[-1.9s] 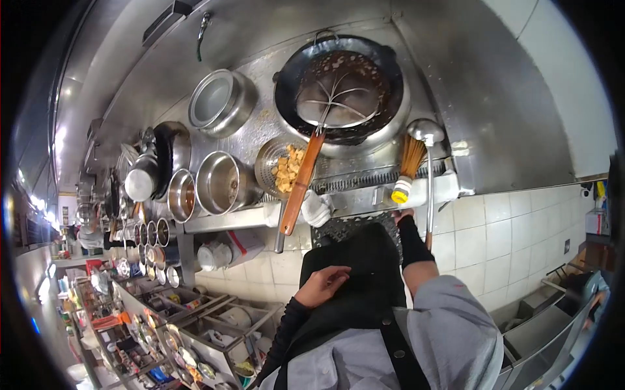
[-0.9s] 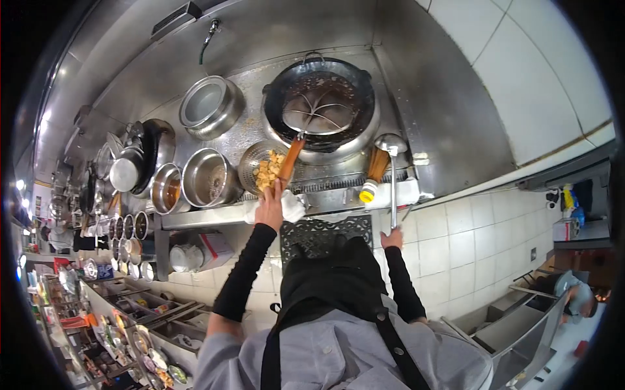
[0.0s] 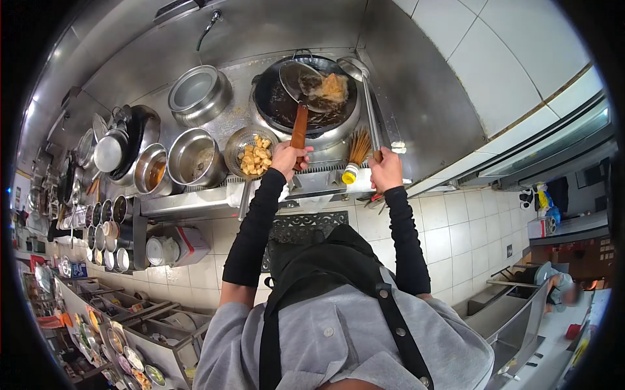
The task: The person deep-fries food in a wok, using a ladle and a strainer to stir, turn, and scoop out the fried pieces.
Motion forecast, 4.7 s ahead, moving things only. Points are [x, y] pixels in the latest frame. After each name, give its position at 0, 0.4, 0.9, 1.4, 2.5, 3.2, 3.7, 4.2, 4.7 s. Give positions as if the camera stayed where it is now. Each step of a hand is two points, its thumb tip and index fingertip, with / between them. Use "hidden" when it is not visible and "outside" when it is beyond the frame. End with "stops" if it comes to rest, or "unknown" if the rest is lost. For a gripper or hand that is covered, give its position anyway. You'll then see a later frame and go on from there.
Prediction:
mesh strainer with wooden handle: [303, 103] [311, 106] [295, 97] [283, 98] [273, 102] [194, 135] [192, 173] stops
long steel ladle: [370, 107] [368, 111] [358, 106] [333, 112] [329, 106] [332, 98] [342, 118] [342, 83] [348, 87]
fried block of meat: [332, 89] [328, 93] [310, 74] [316, 87] [301, 85] [305, 90] stops
left hand: [305, 151]/[306, 144] [308, 157]/[310, 147] [300, 174]/[300, 164] [286, 179]/[288, 168] [280, 175]/[281, 164] [227, 212]/[223, 202] [205, 241]/[195, 228] outside outside
right hand: [372, 158]/[375, 162] [372, 159]/[374, 161] [358, 156]/[359, 160] [342, 137]/[337, 138] [344, 129]/[337, 131] [338, 134]/[341, 134] [356, 130]/[349, 134] [346, 93]/[346, 97] [348, 110]/[352, 118]

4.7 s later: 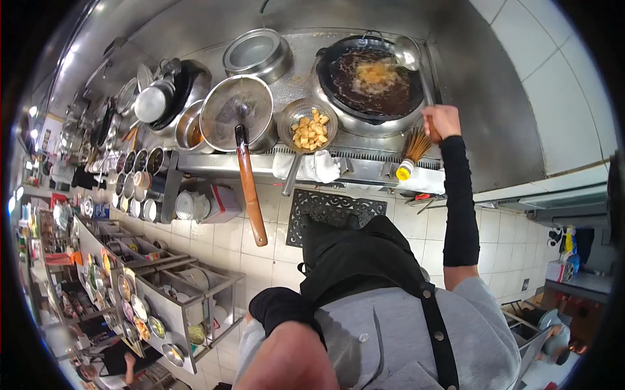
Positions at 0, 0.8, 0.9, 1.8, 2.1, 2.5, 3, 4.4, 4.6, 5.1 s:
mesh strainer with wooden handle: [241, 136] [241, 136] [241, 136] [241, 136] [243, 135] [242, 144] [259, 119] [354, 82] [362, 85] [366, 90]
long steel ladle: [424, 83] [419, 90] [421, 83] [419, 103] [405, 122] [408, 94] [415, 100] [427, 78] [421, 89] [408, 103]
fried block of meat: [374, 74] [374, 74] [374, 74] [374, 74] [374, 74] [374, 74] [374, 74] [374, 74] [374, 74] [394, 80]
left hand: outside outside outside [248, 202]/[228, 189] [257, 216]/[246, 213] [264, 222]/[260, 211] [290, 234]/[277, 210] [348, 139]/[351, 121] [354, 141]/[356, 122] [353, 138]/[358, 123]
right hand: [424, 108]/[426, 117] [433, 106]/[426, 109] [433, 98]/[427, 101] [426, 123]/[430, 130] [424, 134]/[418, 136] [427, 108]/[419, 111] [420, 123]/[424, 125] [425, 104]/[426, 107] [418, 123]/[419, 130] [404, 146]/[406, 153]

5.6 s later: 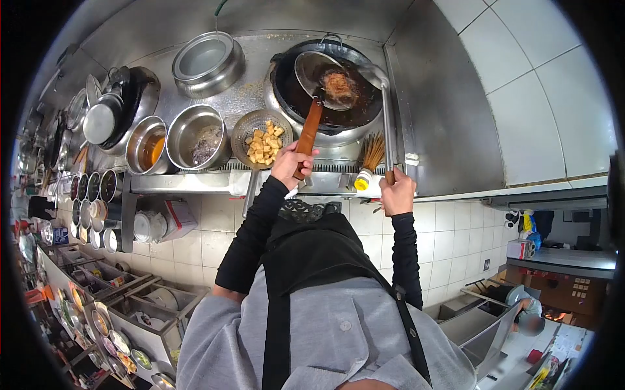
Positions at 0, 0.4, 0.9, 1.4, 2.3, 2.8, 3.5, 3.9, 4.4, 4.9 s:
mesh strainer with wooden handle: [318, 97] [306, 92] [301, 92] [300, 96] [293, 99] [305, 113] [310, 100] [296, 113] [310, 103] [314, 97]
long steel ladle: [387, 125] [363, 109] [356, 105] [362, 118] [367, 123] [372, 123] [385, 122] [375, 106] [381, 84] [392, 94]
fried block of meat: [338, 86] [326, 81] [325, 82] [325, 80] [325, 81] [335, 89] [334, 81] [327, 86] [338, 83] [337, 82]
left hand: [309, 158]/[312, 142] [296, 165]/[298, 144] [292, 167]/[294, 145] [294, 159]/[297, 141] [295, 161]/[295, 141] [300, 168]/[304, 152] [296, 152]/[301, 138] [293, 165]/[296, 150] [305, 153]/[308, 139] [295, 156]/[299, 143]
right hand: [385, 178]/[388, 181] [377, 163]/[381, 159] [375, 157]/[379, 151] [377, 167]/[381, 162] [376, 175]/[381, 174] [373, 168]/[374, 171] [379, 172]/[380, 173] [372, 165]/[374, 158] [377, 148]/[379, 142] [387, 154]/[387, 153]

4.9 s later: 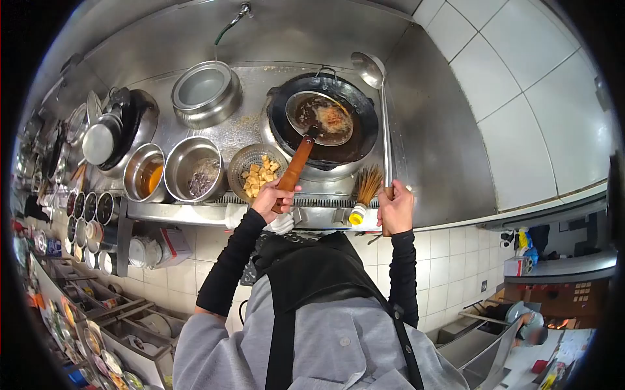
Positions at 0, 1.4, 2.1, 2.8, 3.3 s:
mesh strainer with wooden handle: [311, 136] [297, 131] [282, 132] [174, 192] [174, 216]
long steel ladle: [386, 132] [345, 144] [330, 147] [219, 159] [124, 237]
fried block of meat: [332, 118] [316, 106] [301, 99] [166, 125] [86, 232]
left hand: [291, 194]/[296, 180] [277, 226]/[280, 206] [253, 236]/[257, 211] [201, 287]/[197, 267] [206, 304]/[190, 289]
right hand: [381, 191]/[382, 190] [355, 216]/[359, 204] [350, 187]/[336, 183] [270, 202]/[253, 202] [162, 245]/[155, 251]

